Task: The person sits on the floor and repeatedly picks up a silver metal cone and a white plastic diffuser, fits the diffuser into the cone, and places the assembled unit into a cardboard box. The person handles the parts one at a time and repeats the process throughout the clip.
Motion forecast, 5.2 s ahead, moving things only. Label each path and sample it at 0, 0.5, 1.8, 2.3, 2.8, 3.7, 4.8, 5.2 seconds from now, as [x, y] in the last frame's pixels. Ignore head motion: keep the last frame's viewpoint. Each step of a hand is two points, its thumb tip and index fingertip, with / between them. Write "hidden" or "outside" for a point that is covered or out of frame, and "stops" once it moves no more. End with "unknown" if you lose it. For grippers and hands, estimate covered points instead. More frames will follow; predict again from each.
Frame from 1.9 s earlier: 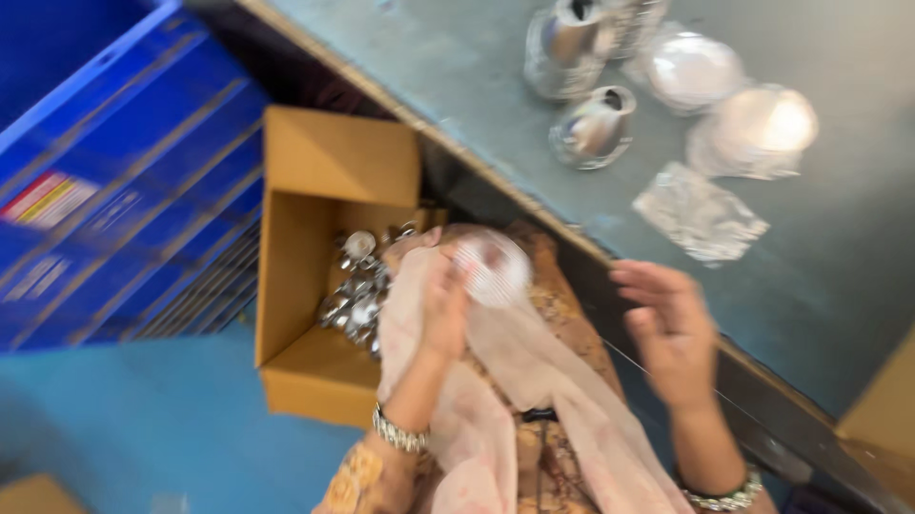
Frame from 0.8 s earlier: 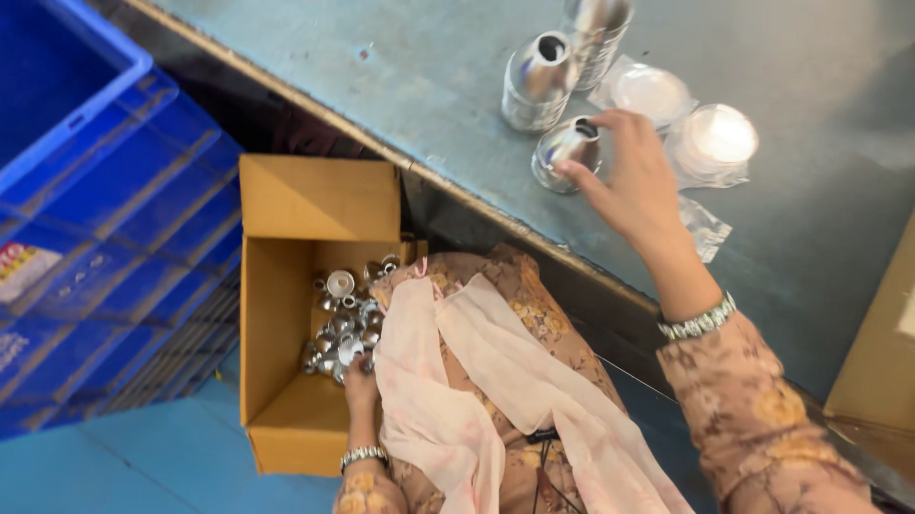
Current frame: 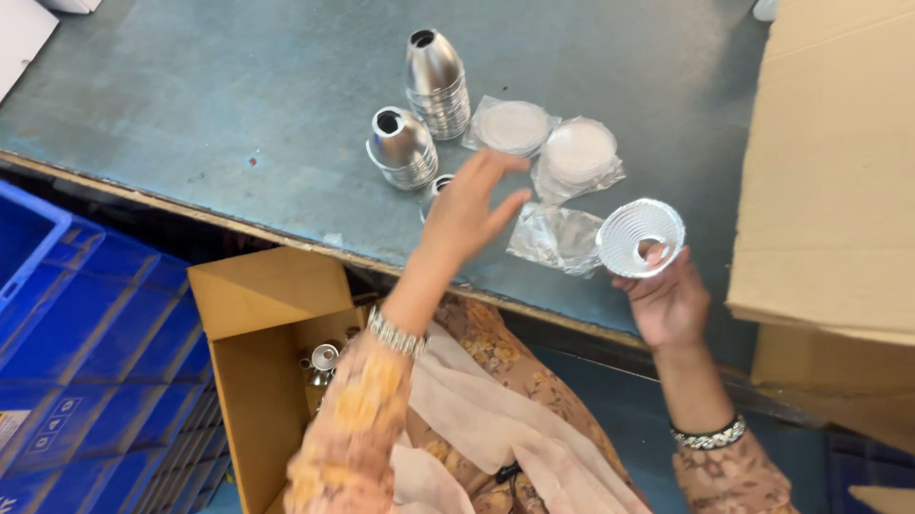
silver metal cone: [640, 238] [627, 249] [622, 250] [613, 266] [534, 331] [512, 368] [482, 359] [493, 362]
translucent plastic diffuser disc: hidden [534, 129] [528, 150] [532, 308] [476, 352] [484, 376] [476, 369] [494, 381]
left hand: [516, 202]/[511, 169] [519, 164]/[530, 103] [548, 174]/[530, 122] [510, 313]/[513, 294] [494, 393]/[475, 309] [486, 423]/[478, 340] [500, 384]/[491, 360] [493, 391]/[471, 341]
right hand: [691, 251]/[658, 257] [680, 258]/[653, 267] [675, 261]/[648, 270] [642, 285]/[608, 290] [558, 356]/[559, 340] [534, 395]/[541, 378] [483, 373]/[484, 331] [493, 389]/[495, 351]

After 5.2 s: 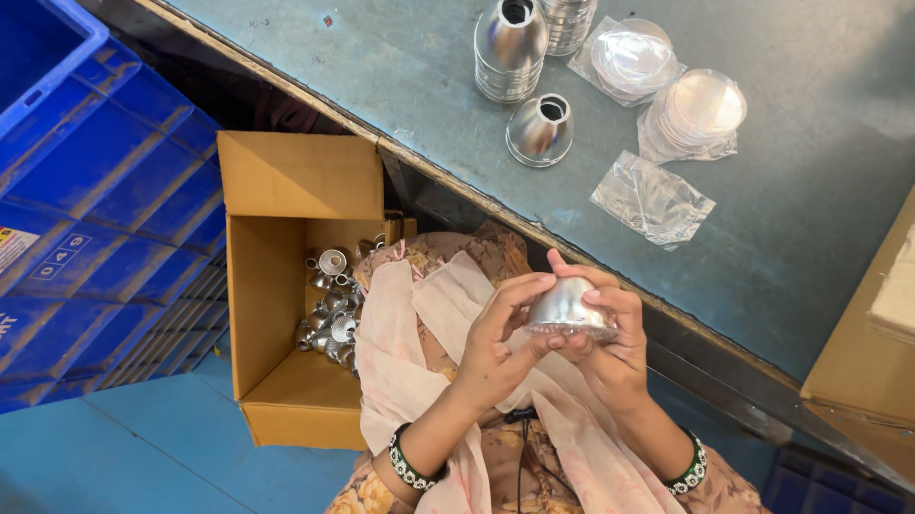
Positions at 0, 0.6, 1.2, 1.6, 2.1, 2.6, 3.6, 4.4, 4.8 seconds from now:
silver metal cone: [570, 310] [586, 311] [567, 315] [568, 318] [563, 319] [561, 298] [354, 372] hidden hidden
silver metal cone: [540, 127] [540, 127] [540, 127] [540, 127] [540, 127] [540, 127] [540, 127] [539, 124] [614, 126]
translucent plastic diffuser disc: [570, 330] [586, 330] [566, 333] [567, 334] [562, 326] [566, 312] [354, 372] hidden hidden
left hand: [561, 340]/[550, 282] [577, 344]/[557, 290] [567, 332]/[573, 296] [565, 334]/[568, 296] [559, 323]/[555, 284] [559, 337]/[553, 288] [349, 371]/[330, 378] [364, 352]/[358, 343] [355, 309]/[350, 298]
right hand: [573, 338]/[585, 299] [619, 332]/[613, 309] [582, 341]/[586, 310] [580, 336]/[585, 310] [580, 320]/[579, 295] [585, 315]/[585, 289] [555, 277]/[561, 251] [536, 149]/[563, 110] [616, 151]/[650, 128]

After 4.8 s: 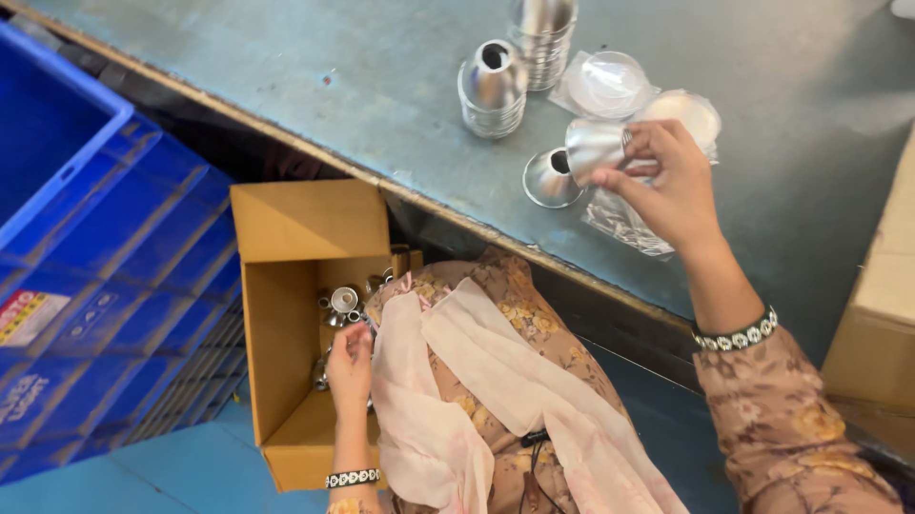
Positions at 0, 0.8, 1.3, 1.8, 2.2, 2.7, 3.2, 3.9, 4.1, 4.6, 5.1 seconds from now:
silver metal cone: [598, 150] [723, 226] [713, 227] [725, 224] [639, 276] [615, 310] [613, 313] [603, 316] [601, 317] [587, 323] [581, 318]
translucent plastic diffuser disc: hidden [630, 80] [703, 32] [640, 254] [579, 287] [586, 311] [586, 313] [578, 314] [574, 316] [561, 322] [579, 324]
left hand: [369, 337]/[364, 327] [641, 98]/[639, 39] [711, 78]/[700, 7] [624, 278]/[615, 234] [588, 322]/[574, 247] [587, 351]/[582, 274] [588, 352]/[580, 276] [581, 354]/[574, 279] [579, 355]/[573, 281] [570, 362]/[559, 286] [585, 356]/[568, 292]
right hand: [600, 173]/[629, 151] [788, 251]/[747, 250] [781, 249]/[740, 249] [774, 259]/[720, 252] [663, 311]/[664, 288] [619, 346]/[640, 325] [616, 349]/[635, 325] [606, 353]/[628, 330] [602, 356]/[624, 331] [592, 361]/[614, 332] [571, 340]/[588, 283]

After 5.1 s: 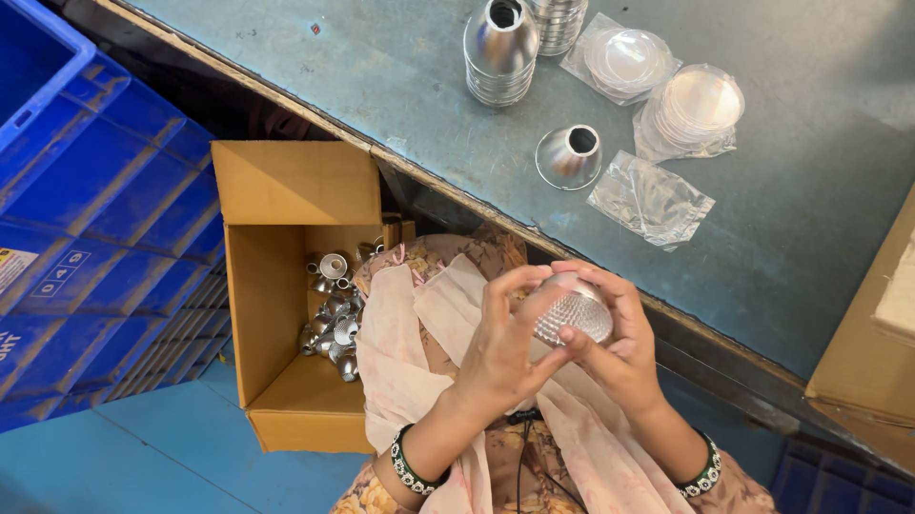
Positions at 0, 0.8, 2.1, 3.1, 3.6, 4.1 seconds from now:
silver metal cone: [572, 310] [564, 353] [357, 272] hidden hidden hidden
silver metal cone: [569, 156] [569, 156] [569, 156] [588, 139] [730, 217] [697, 214]
translucent plastic diffuser disc: [570, 317] [570, 362] [357, 272] hidden hidden hidden
left hand: [574, 350]/[561, 284] [577, 382]/[528, 326] [343, 286]/[344, 276] [349, 316]/[335, 310] [661, 99]/[681, 41] [650, 77]/[687, 3]
right hand: [561, 333]/[582, 273] [566, 354]/[570, 331] [566, 323]/[573, 285] [593, 167]/[621, 154] [801, 234]/[756, 233] [774, 228]/[737, 231]

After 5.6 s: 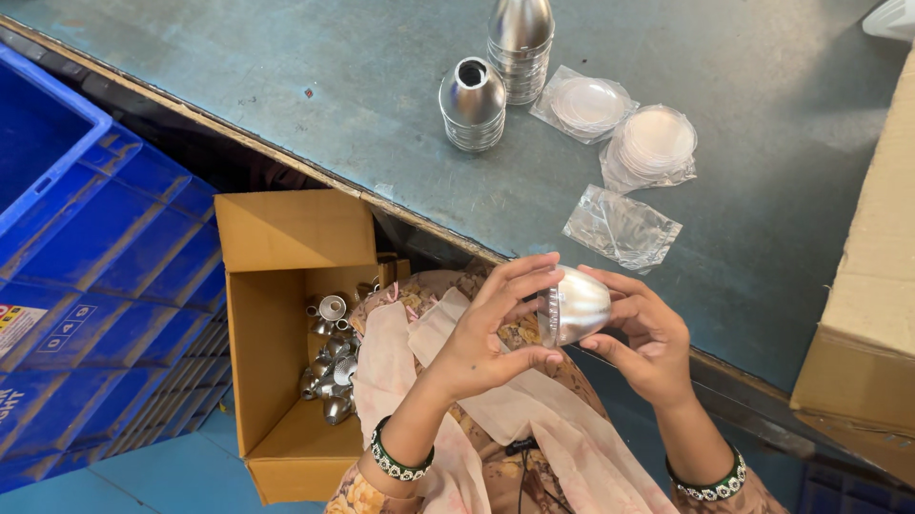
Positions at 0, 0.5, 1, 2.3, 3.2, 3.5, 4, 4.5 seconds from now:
silver metal cone: [578, 306] [570, 309] [550, 310] [566, 308] [539, 334] [369, 302] [352, 408] hidden
translucent plastic diffuser disc: [550, 308] [547, 312] [547, 314] [568, 325] [541, 342] [369, 302] [353, 408] hidden
left hand: [561, 368]/[559, 276] [558, 367]/[549, 281] [560, 340]/[575, 294] [562, 345]/[534, 295] [526, 327]/[532, 302] [353, 320]/[354, 315] [364, 409]/[342, 414] [364, 361]/[350, 352]
right hand: [585, 339]/[594, 317] [578, 344]/[587, 322] [550, 339]/[565, 272] [598, 316]/[592, 300] [557, 336]/[556, 303] [603, 294]/[614, 267] [623, 266]/[627, 261] [582, 246]/[584, 241]

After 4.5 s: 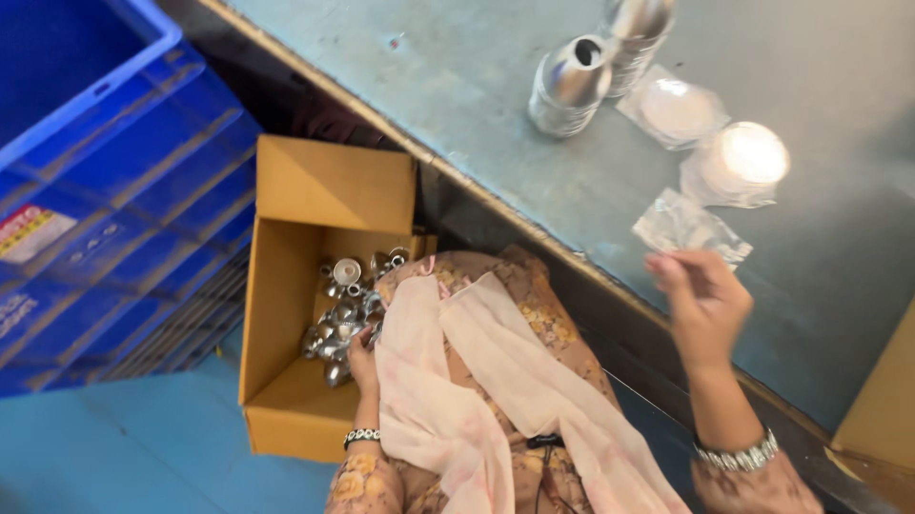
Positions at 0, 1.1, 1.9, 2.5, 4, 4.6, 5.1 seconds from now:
silver metal cone: [578, 70] [770, 208] [722, 260] [729, 262] [775, 293] [698, 296] [647, 317]
stack of silver metal cones: [562, 104] [562, 104] [582, 111] [573, 107] stops
translucent plastic diffuser disc: hidden hidden hidden hidden [666, 218] [623, 307] [615, 313]
left hand: [382, 333]/[368, 321] [535, 248]/[498, 195] [609, 133]/[571, 60] [682, 135]/[697, 88] [662, 214]/[653, 194] [617, 342]/[626, 270] [612, 358]/[605, 277]
right hand: [663, 253]/[665, 248] [833, 227]/[790, 220] [766, 276]/[743, 282] [786, 281]/[754, 278] [828, 302]/[762, 304] [767, 300]/[708, 301] [655, 353]/[676, 333]

